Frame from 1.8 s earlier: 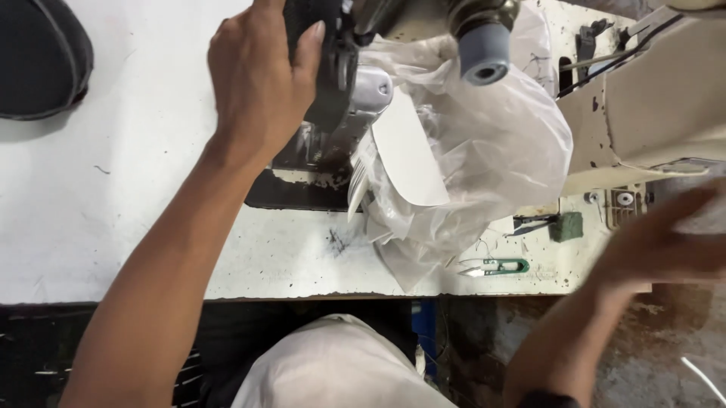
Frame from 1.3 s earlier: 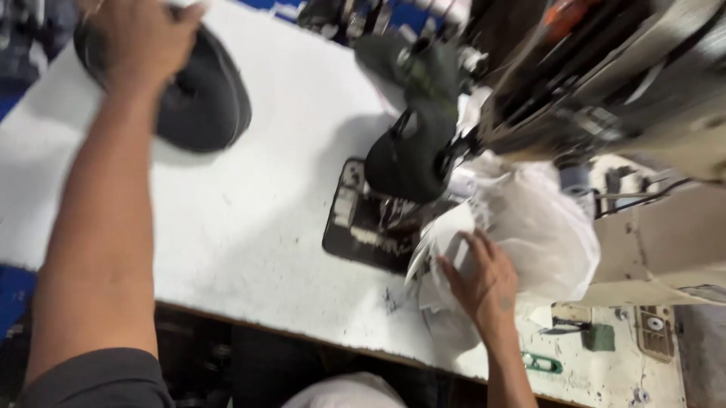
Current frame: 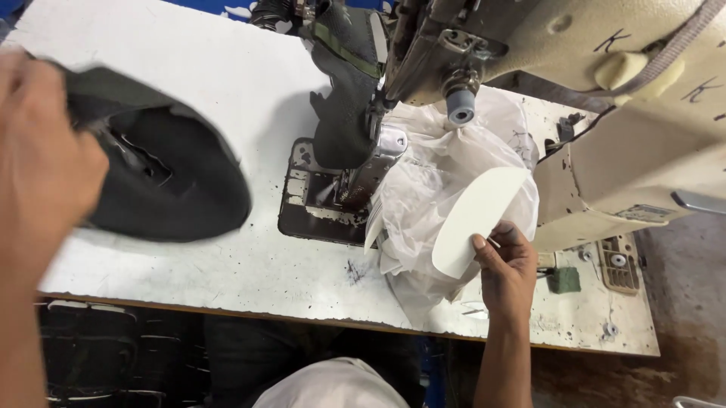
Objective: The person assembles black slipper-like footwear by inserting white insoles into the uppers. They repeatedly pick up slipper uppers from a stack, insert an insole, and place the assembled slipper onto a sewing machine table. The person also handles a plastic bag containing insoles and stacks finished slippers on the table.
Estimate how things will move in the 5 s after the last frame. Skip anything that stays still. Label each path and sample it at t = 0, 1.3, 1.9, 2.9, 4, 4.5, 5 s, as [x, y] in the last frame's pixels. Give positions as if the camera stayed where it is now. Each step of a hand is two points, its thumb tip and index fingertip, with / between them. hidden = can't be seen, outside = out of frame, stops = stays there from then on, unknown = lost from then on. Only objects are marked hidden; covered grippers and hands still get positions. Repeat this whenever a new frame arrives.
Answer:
black shoe upper with green stripe: [153, 159] [261, 226] [260, 215] [410, 196] [410, 149] [409, 142] [406, 148]
white half-oval insole piece: [479, 219] [293, 204] [281, 203] hidden hidden hidden hidden
left hand: [74, 156]/[46, 125] [256, 262]/[261, 245] [248, 234]/[243, 239] [386, 168]/[388, 144] [384, 160]/[389, 128] [391, 127]/[395, 102] [384, 119]/[377, 113]
right hand: [477, 238]/[482, 225] [316, 236]/[315, 222] [293, 265]/[298, 251] [413, 229]/[414, 184] [400, 186]/[425, 181] unknown

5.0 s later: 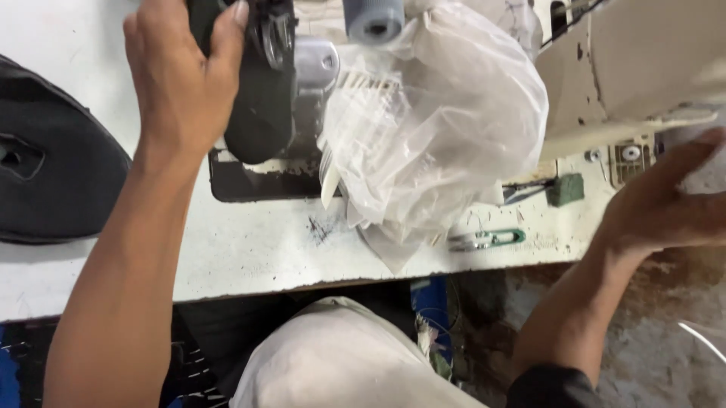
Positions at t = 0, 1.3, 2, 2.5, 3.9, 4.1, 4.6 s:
black shoe upper with green stripe: [259, 85] [247, 201] stops
translucent white plastic bag: [437, 130] [463, 157] [471, 159] [455, 154] [444, 122] [440, 131] [464, 153]
stack of white and cream insole pieces: [361, 125] [381, 162] [389, 176] [410, 172] [407, 157] [405, 164] [405, 174]
left hand: [233, 21]/[218, 12] [432, 189]/[401, 110] [416, 242]/[427, 225] [445, 212]/[403, 125] [446, 213]/[395, 119] [442, 202]/[391, 120] [432, 182]/[389, 115]

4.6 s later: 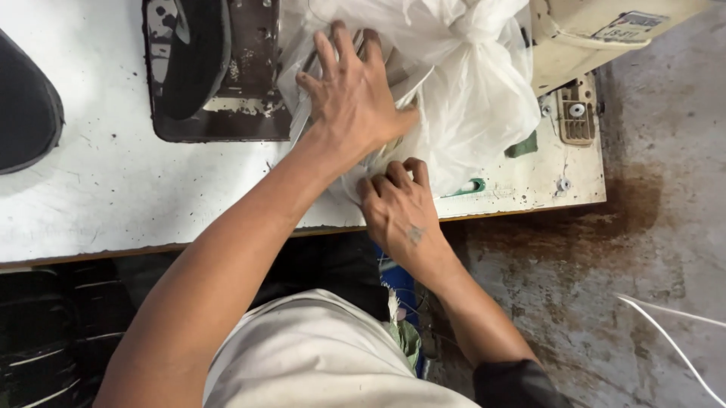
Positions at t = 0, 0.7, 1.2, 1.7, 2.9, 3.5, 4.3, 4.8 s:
translucent white plastic bag: [442, 79] [454, 79] [432, 58] [444, 60] [435, 72] [434, 116] [440, 118] [445, 128]
stack of white and cream insole pieces: [380, 102] [387, 113] [394, 115] [398, 101] [372, 113] [370, 119] [376, 131] [373, 133]
left hand: [408, 115]/[363, 35] [396, 124]/[349, 41] [394, 126]/[349, 39] [397, 104]/[332, 16] [410, 121]/[315, 51] [393, 123]/[320, 64] [394, 120]/[319, 66] [391, 113]/[326, 58]
right hand: [361, 210]/[370, 187] [444, 142]/[530, 111] [477, 112]/[479, 100] [500, 102]/[498, 85] [461, 108]/[455, 87] [404, 187]/[422, 171] [425, 196]/[450, 169] [409, 199]/[435, 172]

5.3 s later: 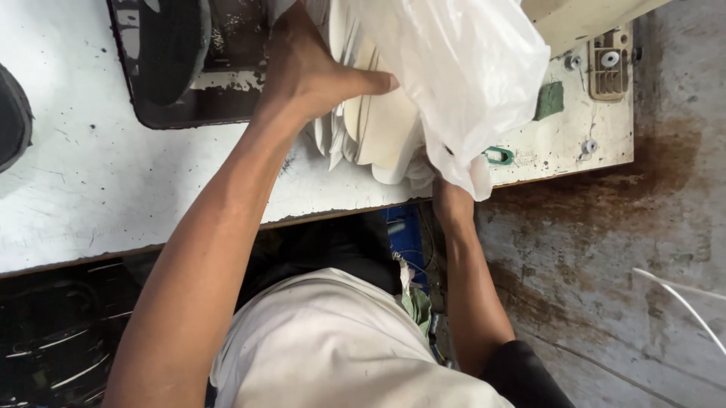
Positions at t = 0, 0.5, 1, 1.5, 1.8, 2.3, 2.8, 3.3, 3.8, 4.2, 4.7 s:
translucent white plastic bag: [465, 74] [438, 29] [416, 5] [420, 11] [424, 12] [417, 31] [421, 32] [439, 26] outside outside outside
stack of white and cream insole pieces: [369, 100] [360, 92] [355, 87] [358, 93] [349, 94] [341, 90] [344, 90] [349, 77] [369, 39] [364, 43] [361, 8]
left hand: [389, 86]/[308, 8] [393, 81]/[309, 4] [395, 89]/outside [393, 89]/[294, 7] [377, 74]/[319, 11] [347, 2]/outside [364, 28]/outside [374, 77]/outside [366, 73]/[348, 18] [368, 75]/[336, 4] [371, 61]/outside
right hand: [431, 149]/[426, 144] [429, 131]/[413, 124] [392, 134]/[403, 117] [398, 131]/[403, 114] [391, 129]/[402, 114] [380, 124]/[407, 99] [382, 124]/[408, 96] [441, 100]/[440, 92] outside outside outside

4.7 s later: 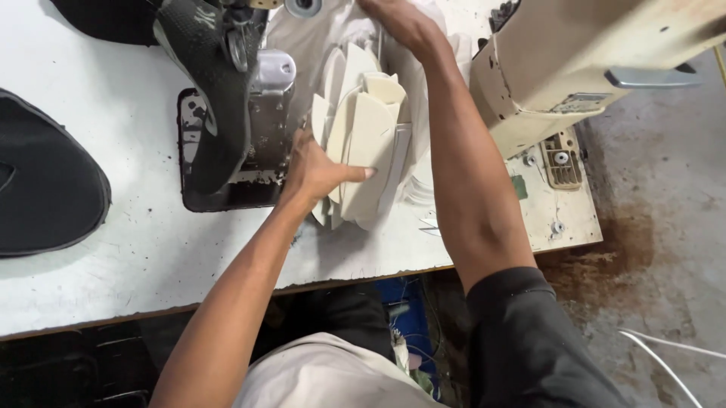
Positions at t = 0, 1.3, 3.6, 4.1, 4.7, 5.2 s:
black shoe upper with green stripe and logo: [48, 179] [48, 179] hidden [151, 252] [119, 282] [119, 288]
cream half-oval insole piece: hidden [368, 123] [380, 217] [383, 220] [132, 264] [99, 282]
translucent white plastic bag: [363, 34] [455, 119] stops
stack of white and cream insole pieces: [358, 145] [364, 129] [376, 175] stops
left hand: [369, 177]/[323, 121] [378, 212]/[346, 148] unknown
right hand: [366, 3]/[362, 5] [360, 151]/[374, 130] [378, 240]/[383, 215] [388, 242]/[391, 220] [180, 281]/[174, 263] [159, 321]/[138, 310]

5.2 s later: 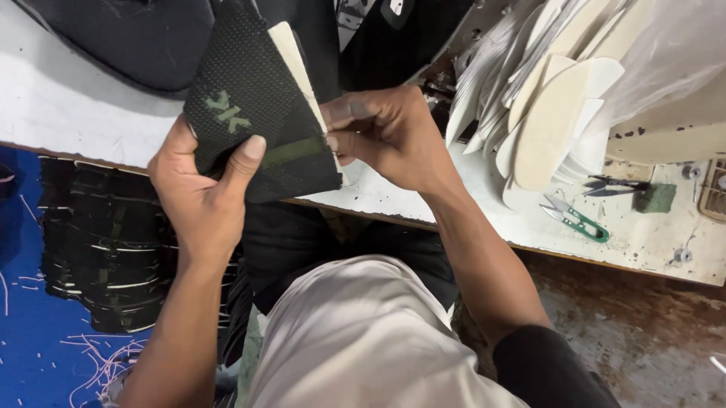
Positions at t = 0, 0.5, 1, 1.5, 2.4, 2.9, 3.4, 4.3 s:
black shoe upper with green stripe and logo: [259, 108] [304, 99] [431, 100] [445, 62] outside outside outside outside
black shoe upper: [119, 36] [119, 36] [119, 36] [119, 36] [119, 36] [119, 36] [119, 36] [157, 12]
cream half-oval insole piece: [295, 70] [346, 62] hidden hidden hidden hidden hidden hidden
cream half-oval insole piece: [548, 127] [548, 127] [548, 127] [548, 127] [548, 127] [548, 127] [566, 132] [565, 155]
left hand: [263, 137]/[242, 118] [307, 79]/outside [472, 75]/[472, 13] [511, 9]/outside outside outside unknown
right hand: [326, 140]/[313, 119] [342, 144]/[353, 73] [472, 147]/[490, 78] [492, 120]/[528, 83] [718, 96]/outside outside [527, 184]/[578, 156] [551, 177]/[574, 172]

